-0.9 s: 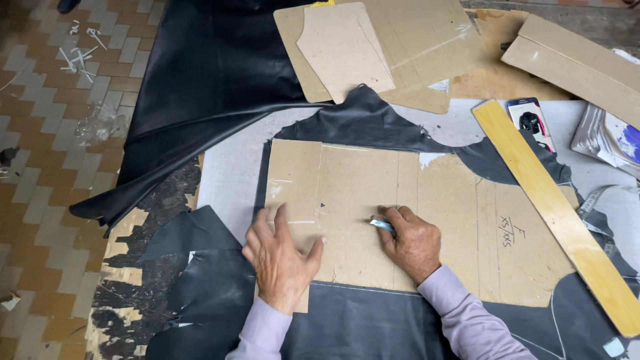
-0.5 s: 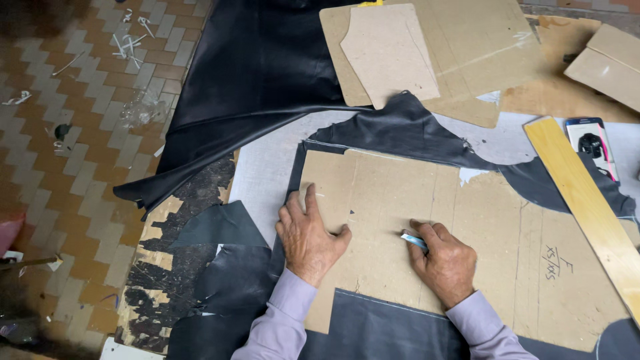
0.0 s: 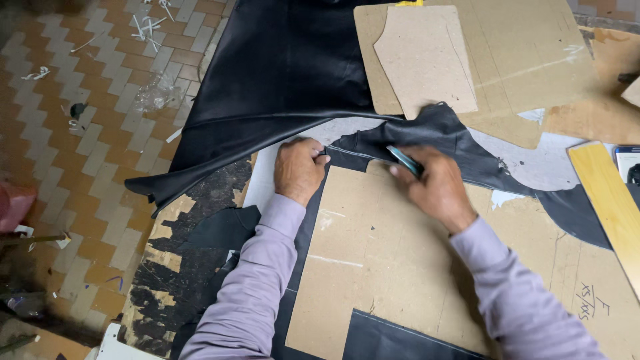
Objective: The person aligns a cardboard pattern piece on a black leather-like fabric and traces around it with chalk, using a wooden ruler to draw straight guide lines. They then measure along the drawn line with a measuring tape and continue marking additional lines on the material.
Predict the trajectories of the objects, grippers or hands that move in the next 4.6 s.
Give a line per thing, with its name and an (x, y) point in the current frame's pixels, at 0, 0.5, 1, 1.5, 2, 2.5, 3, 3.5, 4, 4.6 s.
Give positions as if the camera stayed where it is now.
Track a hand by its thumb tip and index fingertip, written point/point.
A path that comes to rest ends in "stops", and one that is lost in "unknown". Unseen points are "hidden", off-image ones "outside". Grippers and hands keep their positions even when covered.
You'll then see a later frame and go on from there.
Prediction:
small blue-green marking tool: (404, 160) (342, 134) (333, 130) (327, 135) (325, 127) (362, 141) (384, 157) (441, 177) (526, 196) hidden
black leather piece with chalk lines: (425, 135) (440, 141) (435, 146) (434, 140) (433, 143) stops
left hand: (326, 158)/(320, 150) (371, 210)/(347, 173) (370, 212)/(347, 174) (370, 212)/(346, 174) (370, 216)/(347, 178) (368, 218)/(361, 177) (381, 225)/(374, 182) (388, 232)/(380, 185) (391, 233)/(381, 187) (391, 236)/(382, 188)
right hand: (395, 172)/(399, 153) (339, 151)/(339, 132) (331, 140)/(330, 131) (325, 150)/(323, 140) (322, 141)/(322, 133) (373, 151)/(361, 134) (388, 164)/(383, 157) (450, 183)/(442, 176) (540, 207)/(531, 202) (619, 201)/(619, 194)

